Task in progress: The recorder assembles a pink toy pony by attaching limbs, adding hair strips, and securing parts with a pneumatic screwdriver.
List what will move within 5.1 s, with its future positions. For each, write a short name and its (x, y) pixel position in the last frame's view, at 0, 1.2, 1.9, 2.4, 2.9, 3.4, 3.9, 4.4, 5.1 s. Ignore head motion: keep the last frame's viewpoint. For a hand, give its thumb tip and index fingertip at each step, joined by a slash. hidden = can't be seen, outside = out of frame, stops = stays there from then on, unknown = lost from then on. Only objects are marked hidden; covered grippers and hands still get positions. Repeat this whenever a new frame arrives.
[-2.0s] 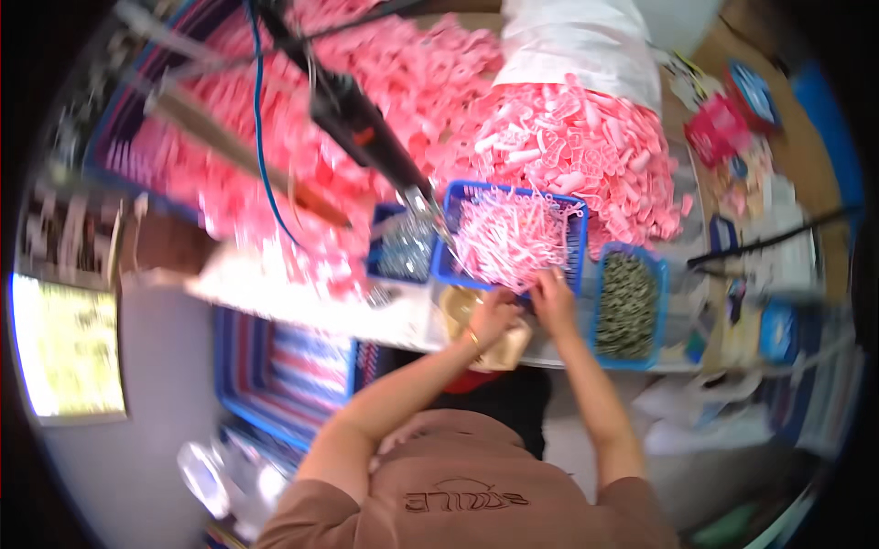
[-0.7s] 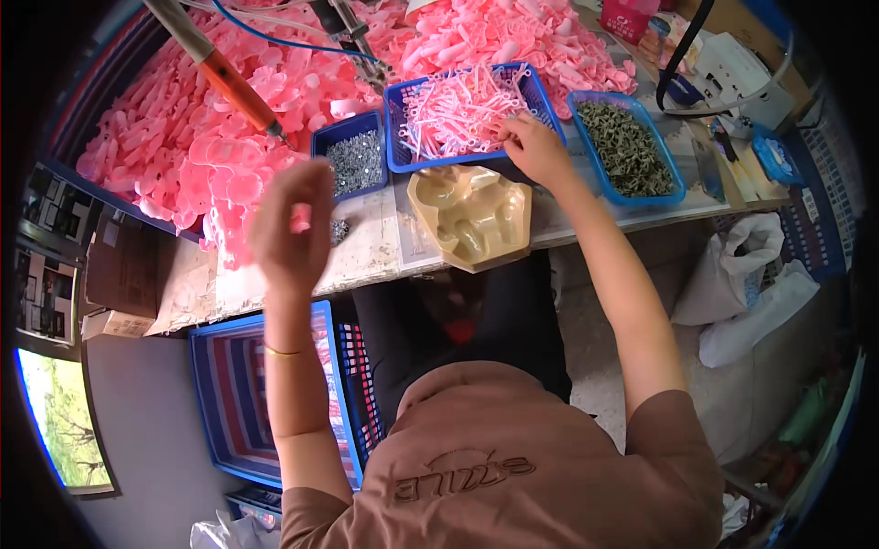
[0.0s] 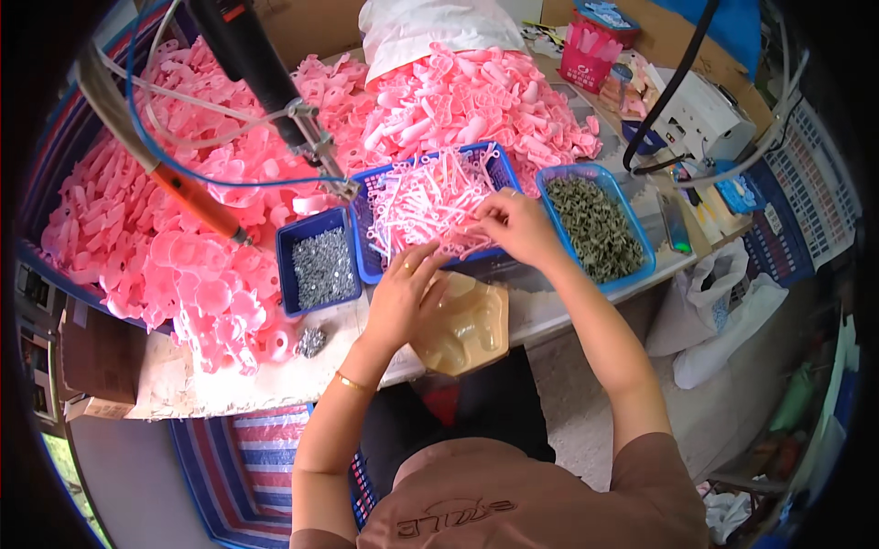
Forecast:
pink pony leg piece: hidden (405, 236) (399, 273) (404, 329) (396, 331) (442, 339) (458, 349) (451, 345) (447, 347)
pink pony leg piece: hidden hidden hidden (478, 287) (485, 304) (486, 315) (486, 325) stops
left hand: (444, 283)/(445, 259) (418, 269)/(410, 244) (416, 316)/(411, 290) (424, 367)/(417, 345) (415, 364)/(405, 341) (455, 364)/(454, 346) (473, 358)/(462, 329) (455, 365)/(436, 329) (448, 381)/(417, 330)
right hand: (488, 214)/(488, 209) (460, 102)/(456, 98) (469, 68)/(461, 40) (501, 294)/(480, 275) (510, 323)/(492, 317) (501, 327)/(482, 320) (509, 332)/(495, 321) (500, 344)/(487, 323) (494, 358)/(489, 290)

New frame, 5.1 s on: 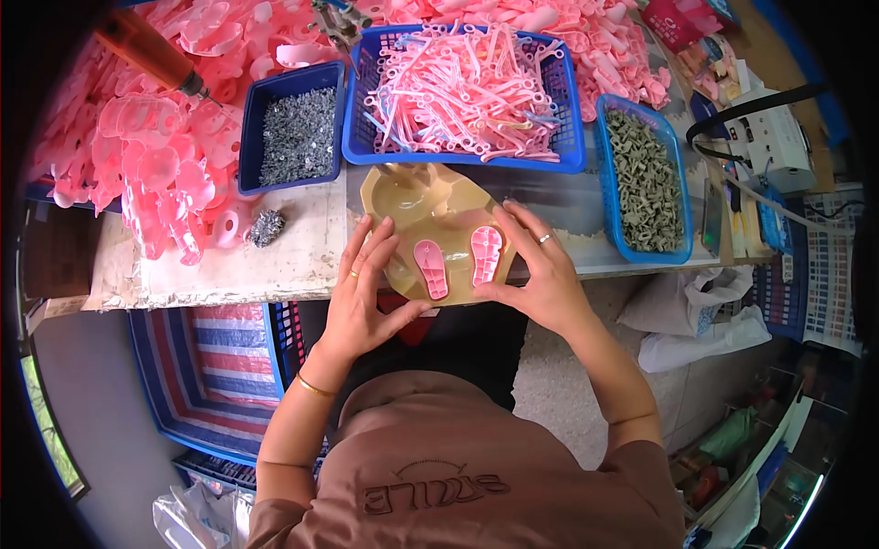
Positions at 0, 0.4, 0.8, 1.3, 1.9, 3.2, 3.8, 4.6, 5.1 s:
pink pony body shell: hidden hidden (159, 177) (171, 131) (499, 190) (425, 244) stops
left hand: (422, 305)/(397, 238) (361, 272)/(343, 236) (170, 207)/(158, 200) (156, 181)/(157, 168) (330, 155)/(339, 137) (410, 291)/(404, 219) stops
right hand: (483, 291)/(499, 209) (503, 251)/(509, 200) (514, 211)/(509, 198) (497, 224)/(493, 208) (514, 273)/(502, 260) (470, 296)/(448, 281) (473, 290)/(477, 233) stops

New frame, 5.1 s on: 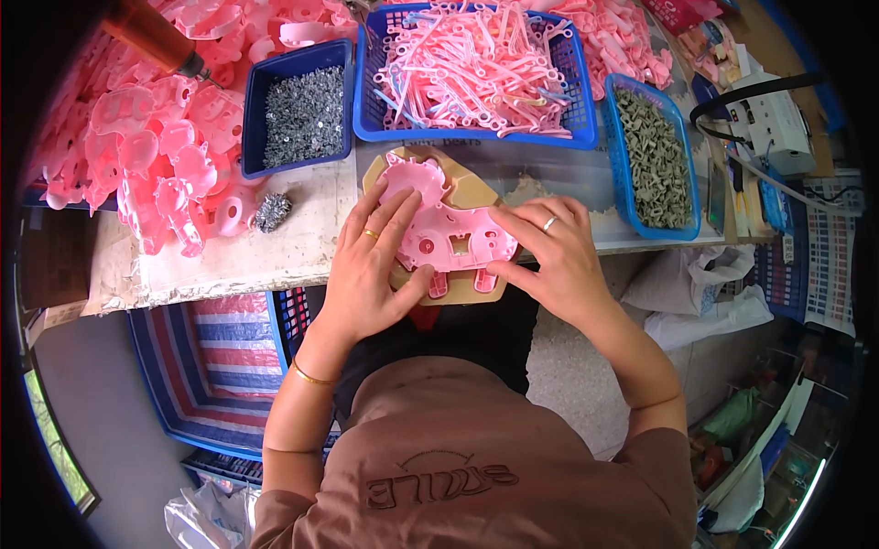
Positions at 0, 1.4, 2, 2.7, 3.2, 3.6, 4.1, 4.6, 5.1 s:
thin pink link rod: hidden (495, 72) (658, 152) (685, 138) (535, 141) (522, 137) (510, 194) (470, 199) (458, 206)
small gray plastic connector: hidden hidden hidden hidden (489, 156) (461, 166) (447, 191) (452, 202) (449, 208)
left hand: (424, 269)/(416, 196) (414, 206)/(420, 188) (410, 194)/(421, 182) (482, 193)/(493, 177) (477, 150)/(479, 147) (442, 154)/(450, 158) (434, 172)/(447, 164) (445, 185)/(452, 175) (443, 193)/(446, 185)
right hand: (496, 268)/(498, 211) (505, 73)/(509, 67) (639, 153)/(641, 143) (671, 142)/(660, 132) (522, 156)/(505, 132) (521, 151)/(489, 135) (517, 180)/(476, 174) (478, 203)/(472, 191) (470, 210)/(468, 199)

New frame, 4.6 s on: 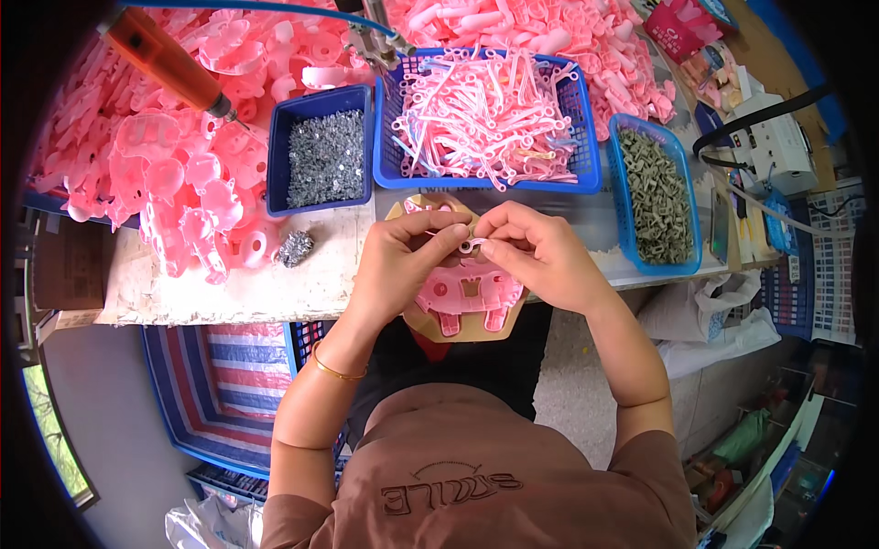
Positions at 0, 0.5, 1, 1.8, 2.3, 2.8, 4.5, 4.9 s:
pink pony body shell: (461, 284) (461, 284) (461, 284) (461, 284) (461, 284) (443, 263) (459, 269) (458, 268)
thin pink link rod: (481, 244) (469, 251) (473, 254) (473, 265) (463, 285) (453, 288) (478, 283) (470, 279)
small gray plastic connector: (464, 247) (461, 252) (462, 253) (462, 266) (450, 281) (440, 285) hidden hidden
left hand: (458, 231)/(464, 220) (456, 238)/(458, 229) (456, 235)/(457, 234) (454, 248)/(459, 244) (423, 287)/(431, 263) (429, 305)/(438, 267) (438, 286)/(429, 271) (439, 284)/(429, 273)
right hand: (488, 248)/(482, 237) (481, 254)/(479, 244) (482, 257)/(480, 250) (483, 267)/(481, 260) (472, 287)/(473, 279) (463, 287)/(467, 283) (511, 287)/(511, 277) (495, 288)/(497, 280)

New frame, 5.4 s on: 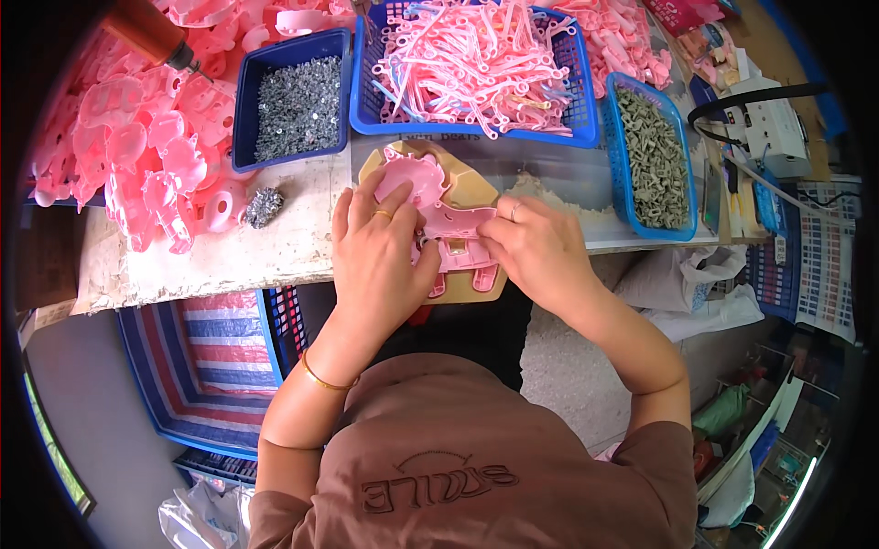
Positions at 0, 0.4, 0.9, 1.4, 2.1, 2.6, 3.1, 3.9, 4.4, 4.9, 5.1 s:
tan assembly jig: (445, 224) (445, 224) (445, 224) (445, 224) (445, 224) (445, 224) (445, 224) (441, 222) (357, 191) (336, 191) (336, 191)
orange electric screwdriver: (143, 30) (143, 30) (143, 30) (257, 21) (327, 19) (140, 22) (140, 22) (140, 22) (140, 22) (184, 24) (203, 49)
blue basket of pink rods: (474, 71) (474, 71) (474, 71) (474, 71) (474, 71) (472, 63) (466, 49) (458, 42) stops
dark blue tray of screws: (294, 102) (294, 102) (294, 102) (294, 102) (294, 102) (292, 101) (290, 70) (265, 71) stops
left hand: (422, 242)/(411, 224) (424, 238)/(421, 210) (349, 228)/(345, 210) (327, 140)/(311, 119) (328, 119)/(314, 124) (312, 176)/(315, 181) (301, 111)/(301, 122) (348, 225)/(358, 232) (278, 204)/(286, 206) (281, 215)/(278, 200) (298, 225)/(292, 213)
right hand: (491, 240)/(493, 234) (485, 226)/(473, 212) unknown

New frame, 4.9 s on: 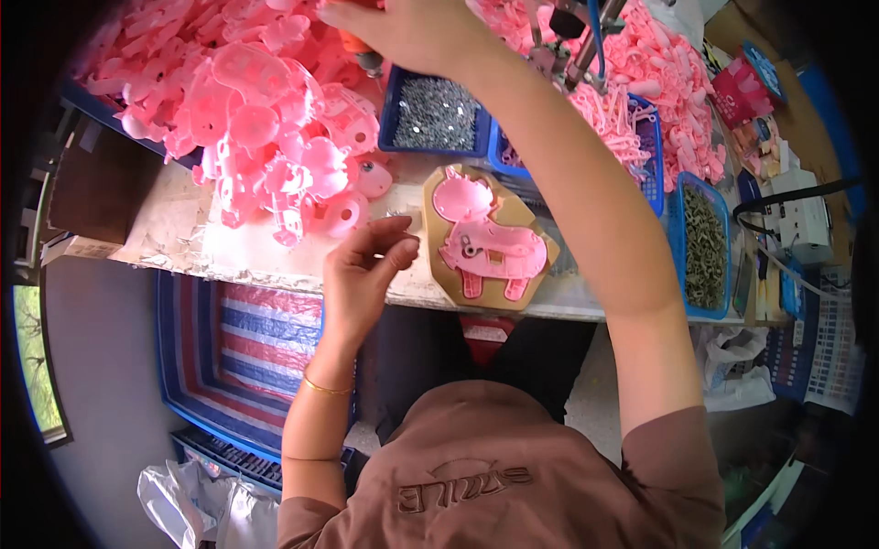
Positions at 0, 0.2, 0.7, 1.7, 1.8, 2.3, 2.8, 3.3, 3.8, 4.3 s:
orange electric screwdriver: (360, 30) (391, 68) (569, 131) (587, 143) (587, 138) (580, 142) (582, 155) (467, 88) (288, 42) (288, 42)
black pneumatic screwdriver: (577, 25) (577, 25) (577, 25) (577, 25) (577, 25) (577, 25) (577, 25) (577, 25) (573, 26) (554, 111)
left hand: (412, 243)/(408, 228) (426, 256)/(422, 243) (501, 272)/(496, 251) (514, 288)/(508, 256) (513, 287)/(504, 253) (518, 295)/(508, 252) (515, 290)/(508, 250) (499, 296)/(502, 272) (463, 282)/(464, 257) (484, 291)/(478, 262)
right hand: (316, 11)/outside (336, 68)/(339, 21) (485, 198)/(470, 148) (510, 214)/(493, 167) (516, 208)/(501, 164) (524, 185)/(517, 157) (517, 205)/(520, 177) (452, 133)/(452, 101) unknown

